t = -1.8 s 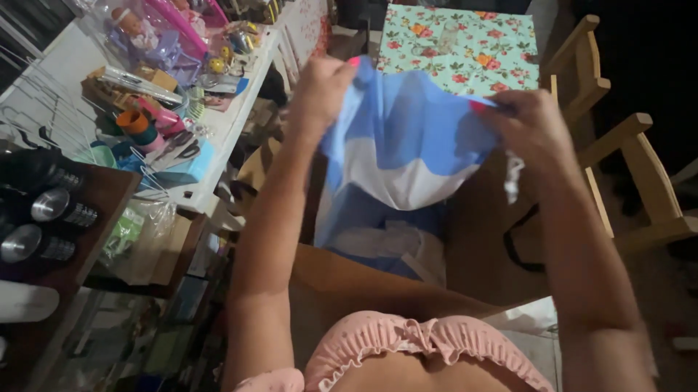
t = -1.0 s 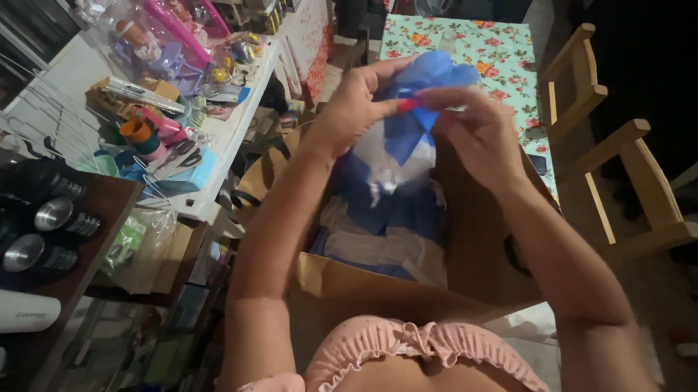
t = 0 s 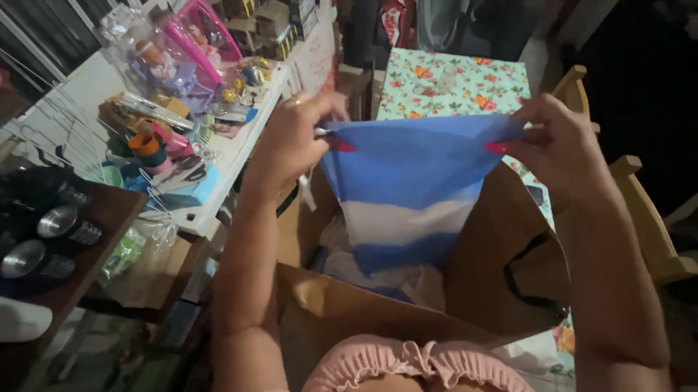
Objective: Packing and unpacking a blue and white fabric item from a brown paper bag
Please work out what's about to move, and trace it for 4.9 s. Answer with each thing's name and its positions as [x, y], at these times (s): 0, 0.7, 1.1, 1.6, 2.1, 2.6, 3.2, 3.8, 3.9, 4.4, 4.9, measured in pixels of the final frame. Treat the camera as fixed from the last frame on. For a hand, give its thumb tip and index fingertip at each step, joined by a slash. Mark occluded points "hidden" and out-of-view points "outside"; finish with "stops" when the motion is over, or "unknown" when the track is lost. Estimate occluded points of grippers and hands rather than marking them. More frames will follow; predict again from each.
blue and white drawstring bag: [406, 196] [425, 167] [411, 149] [412, 148] [438, 140] [465, 144] [440, 187] [383, 289] [363, 314] outside hidden
left hand: [329, 140]/[346, 124] [363, 128]/[362, 87] [371, 100]/[367, 73] [386, 107]/[381, 64] [381, 99]/[372, 95] [380, 117]/[401, 98] [402, 173]/[382, 129] [300, 285]/[254, 201] [275, 340]/[212, 255] outside unknown
right hand: [496, 147]/[514, 122] [515, 109]/[507, 105] [493, 113]/[501, 108] [479, 150]/[491, 88] [520, 110]/[524, 90] [512, 116]/[515, 103] [492, 168]/[505, 148] [443, 275]/[467, 206] [422, 288]/[441, 218] outside outside

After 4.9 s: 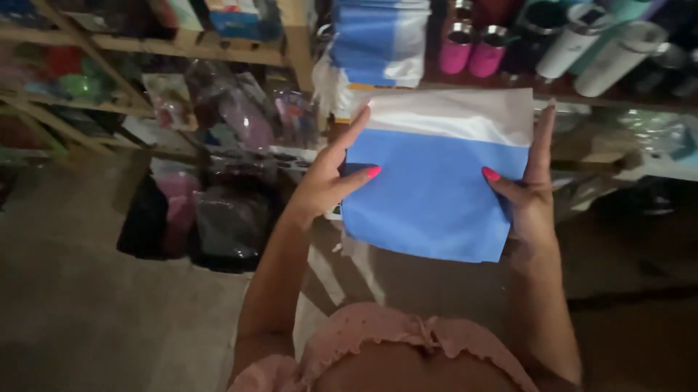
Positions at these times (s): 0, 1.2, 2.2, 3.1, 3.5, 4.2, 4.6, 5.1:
blue and white drawstring bag: [434, 176] [381, 27] [380, 29] [380, 29] hidden hidden hidden hidden
left hand: [376, 169]/[368, 106] [345, 39]/outside [381, 26]/outside [621, 128]/[656, 72] outside outside outside outside
right hand: [480, 161]/[553, 101] [409, 39]/[416, 3] [393, 24]/outside [666, 165]/outside outside outside outside outside

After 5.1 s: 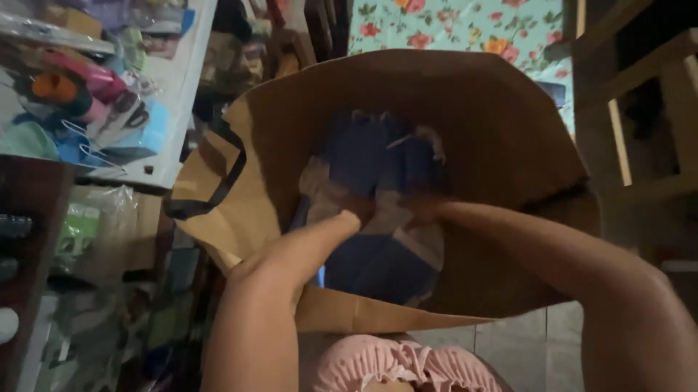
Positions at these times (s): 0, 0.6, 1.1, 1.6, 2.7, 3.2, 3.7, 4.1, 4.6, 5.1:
blue and white drawstring bag: [376, 212] [363, 224] [363, 184] [369, 211] [389, 261] [423, 241] [422, 314] [406, 288] [409, 265] [430, 291]
left hand: [390, 151]/[384, 148] [392, 182]/[388, 183] [348, 163]/[345, 168] [267, 175]/[280, 169] [392, 167]/[384, 146] [310, 136]/[306, 129] [312, 192]/[318, 194] [310, 139]/[287, 138] [288, 137]/[255, 141] [286, 144]/[245, 114]
right hand: [402, 233]/[395, 203] [393, 225]/[389, 201] [416, 154]/[418, 166] [496, 170]/[516, 176] [477, 150]/[506, 128] [604, 134]/[640, 117] [617, 153]/[647, 120] [629, 164]/[573, 172] [567, 153]/[618, 147] [613, 153]/[573, 152]

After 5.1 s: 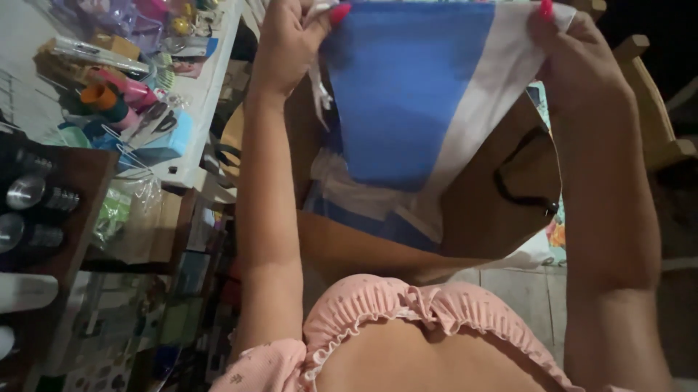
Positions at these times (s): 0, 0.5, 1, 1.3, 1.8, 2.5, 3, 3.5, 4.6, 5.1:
blue and white drawstring bag: [431, 87] [429, 111] [439, 73] [404, 61] [404, 72] [441, 80] [439, 52] [454, 66] [120, 342] outside
left hand: [339, 12]/outside outside [359, 32]/outside [345, 9]/outside [347, 25]/outside [354, 10]/[349, 17] outside [379, 70]/[366, 28] outside outside
right hand: [538, 10]/[517, 21] [536, 64]/[505, 52] outside/[505, 14] [498, 42]/[523, 14] [495, 40]/[504, 27] [509, 53]/[507, 42] [562, 3]/[532, 3] [502, 63]/[498, 34] [158, 275]/[154, 254] outside

